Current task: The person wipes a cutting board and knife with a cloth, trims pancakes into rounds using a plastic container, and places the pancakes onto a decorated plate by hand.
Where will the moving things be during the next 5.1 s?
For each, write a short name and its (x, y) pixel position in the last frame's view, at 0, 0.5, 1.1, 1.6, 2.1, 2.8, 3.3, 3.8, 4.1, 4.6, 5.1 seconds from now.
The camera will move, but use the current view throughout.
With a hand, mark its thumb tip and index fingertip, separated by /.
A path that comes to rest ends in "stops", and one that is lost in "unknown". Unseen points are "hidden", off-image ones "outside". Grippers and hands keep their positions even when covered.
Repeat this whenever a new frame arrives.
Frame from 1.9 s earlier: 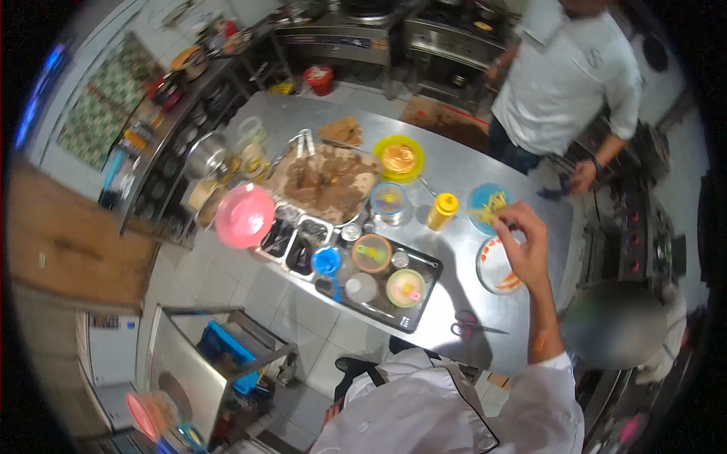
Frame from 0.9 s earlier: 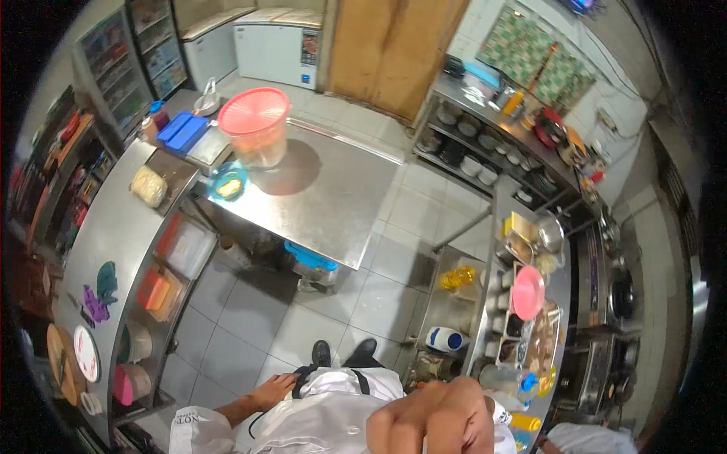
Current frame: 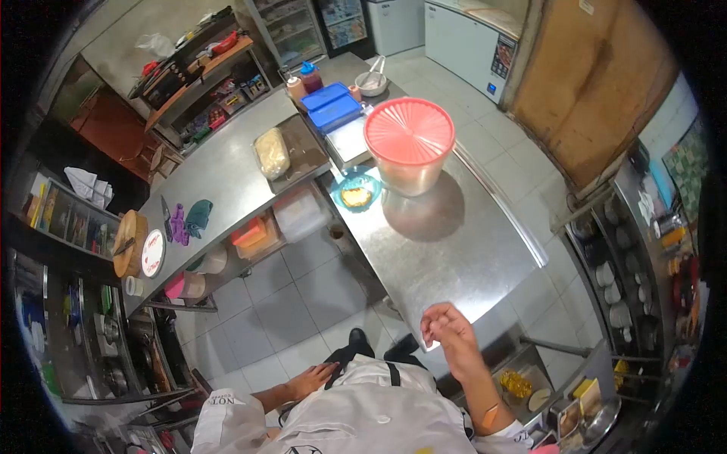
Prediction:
plastic-wrapped pale yellow food block: (271, 153) (271, 153) (270, 147) (274, 137) (268, 140) (272, 145) (271, 146) (270, 146) (270, 146) hidden hidden
left hand: (325, 387)/(332, 370) (291, 288)/(300, 274) (289, 147)/(257, 144) (273, 131)/(271, 137) (270, 135)/(253, 127) (272, 142)/(260, 138) (273, 150)/(265, 139) (288, 191)/(289, 175) (315, 269)/(323, 264) (341, 291)/(345, 290) (353, 340)/(351, 334)
right hand: (431, 324)/(428, 312) (411, 330)/(409, 329) (373, 329)/(376, 329) (370, 317)/(373, 316) (373, 315)/(375, 314) (380, 314)/(381, 314) (376, 326)/(377, 324) (370, 372)/(372, 374) (339, 391)/(339, 392) (334, 388)/(341, 388) (322, 432)/(322, 430)

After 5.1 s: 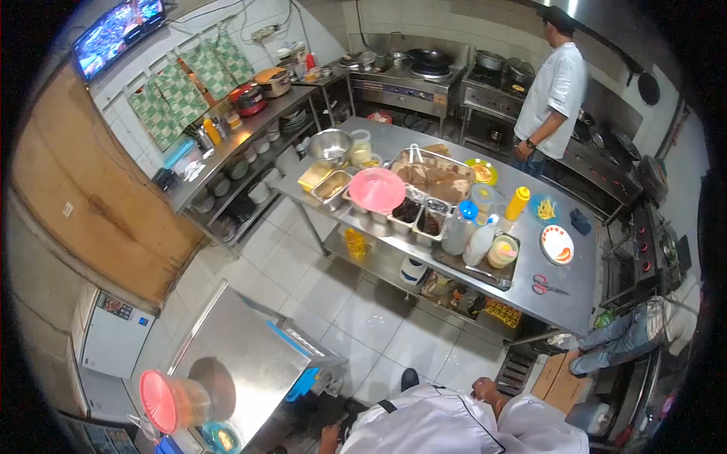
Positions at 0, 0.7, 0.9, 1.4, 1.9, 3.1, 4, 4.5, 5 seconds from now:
steel mixing bowl: (331, 146) (331, 146) (331, 146) (331, 146) (328, 147) (293, 159) stops
plastic tub of chopped green onions: (360, 141) (360, 141) (360, 141) (360, 141) (360, 141) (359, 141) (361, 144) (337, 113) (313, 136)
left hand: (342, 416)/(342, 418) (327, 206)/(328, 212) (323, 184)/(325, 196) (312, 179)/(307, 184) (311, 153)/(311, 158) (272, 157)/(267, 156) (341, 122)/(343, 137) (332, 107)/(334, 111) (312, 124)/(323, 131)
right hand: (468, 386)/(468, 386) (452, 355)/(452, 358) (434, 326)/(435, 330) (409, 296)/(412, 301) (372, 207)/(375, 212) (351, 146)/(364, 129) (362, 135)/(370, 136) (345, 104)/(349, 105) (316, 133)/(328, 135)

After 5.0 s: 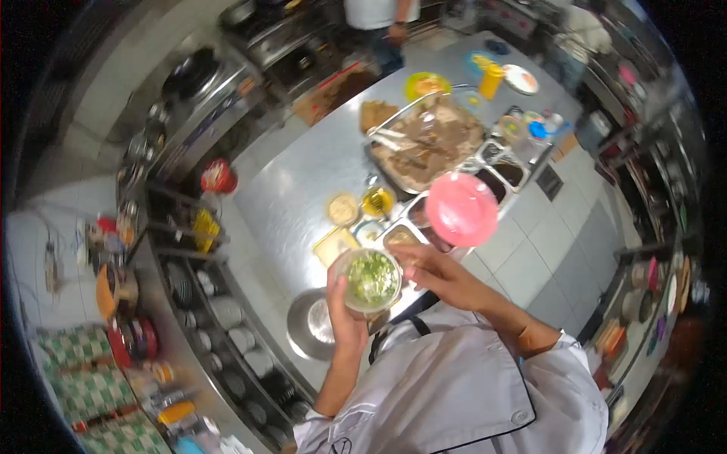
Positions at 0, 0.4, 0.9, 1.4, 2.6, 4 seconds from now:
plastic tub of chopped green onions: (370, 279) (524, 254) (615, 247) (642, 242) (683, 291) (678, 317)
left hand: (338, 273)/(346, 255) (523, 242)/(511, 223) (614, 207)/(596, 203) (644, 199)/(640, 200) (649, 208)/(647, 210) (684, 232)/(687, 226)
right hand: (405, 271)/(391, 247) (541, 243)/(526, 225) (624, 247)/(619, 237) (652, 245)/(643, 245) (688, 295)/(682, 298) (656, 340)/(654, 348)

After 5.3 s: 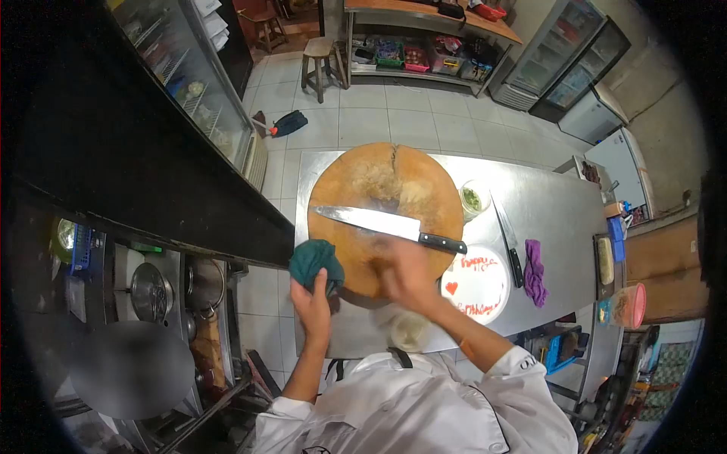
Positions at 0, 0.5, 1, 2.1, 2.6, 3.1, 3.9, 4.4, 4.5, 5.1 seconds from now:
dark green cloth: (315, 264) (405, 222) (363, 197) (399, 224) (378, 216) (394, 227) (387, 219) (360, 226) stops
wide-bladed chef's knife with black handle: (392, 226) (369, 223) (375, 231) (395, 214) (401, 225) (398, 222) (444, 193) (421, 192) (419, 190) (409, 206)
round wooden cutting board: (385, 218) (385, 218) (385, 218) (385, 218) (385, 218) (385, 218) (385, 218) (386, 222) (385, 221) (377, 241)
left hand: (324, 268)/(315, 256) (413, 250)/(412, 233) (367, 212)/(362, 202) (408, 235)/(409, 223) (383, 192)/(379, 178) (414, 245)/(421, 230) (399, 228)/(406, 214) (344, 191)/(308, 176) (340, 183)/(308, 177) (327, 222)/(301, 216)
right hand: (384, 269)/(382, 237) (414, 259)/(418, 244) (406, 257)/(411, 244) (428, 251)/(425, 265) (432, 256)/(429, 270) (434, 260)/(428, 274) (468, 236)/(468, 243) (439, 226)/(460, 211) (438, 220)/(463, 206) (438, 233)/(461, 214)

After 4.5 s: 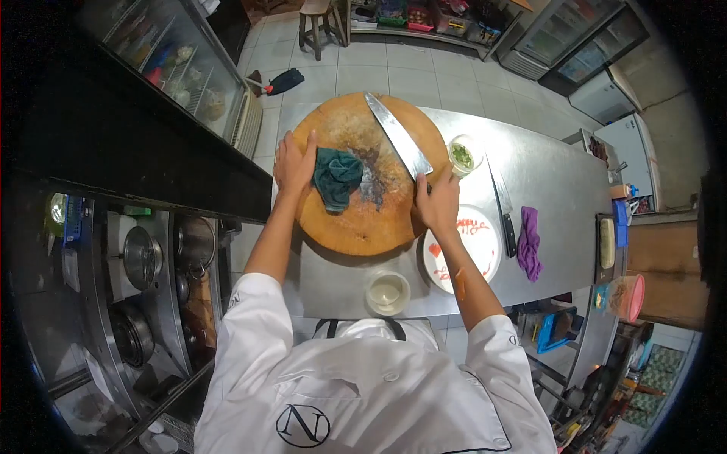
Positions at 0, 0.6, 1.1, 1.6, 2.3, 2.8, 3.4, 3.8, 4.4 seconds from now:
dark green cloth: (336, 177) (336, 177) (330, 206) (325, 196) (527, 312) (534, 382) (570, 381) (571, 380) (585, 356)
wide-bladed chef's knife with black handle: (402, 141) (391, 157) (403, 175) stops
round wooden cutting board: (366, 174) (356, 194) (373, 191) stops
left hand: (315, 133)/(285, 128) (299, 172)/(274, 168) (339, 201)/(323, 170) (327, 209)/(327, 185) (565, 338)/(565, 329) (573, 393)/(572, 389) (592, 395)/(592, 403) (591, 395)/(593, 392) (610, 354)/(614, 351)
right hand: (420, 174)/(450, 161) (420, 187)/(448, 170) (401, 307)/(417, 275) (416, 311)/(442, 287) (518, 380)/(518, 373) (547, 402)/(546, 399) (584, 397)/(583, 398) (587, 405)/(585, 408) (604, 393)/(605, 392)

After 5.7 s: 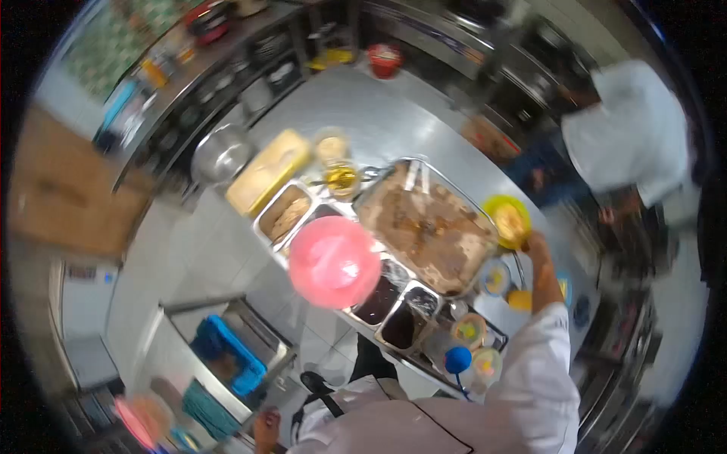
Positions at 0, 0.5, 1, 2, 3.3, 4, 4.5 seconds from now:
yellow plate with pancakes: (507, 221) (491, 214) (195, 426) outside outside stops
left hand: (276, 414)/(272, 406) (291, 427)/(287, 422) outside outside outside outside outside
right hand: (518, 231)/(521, 234) (459, 265)/(464, 253) (197, 447)/(189, 432) outside outside outside outside

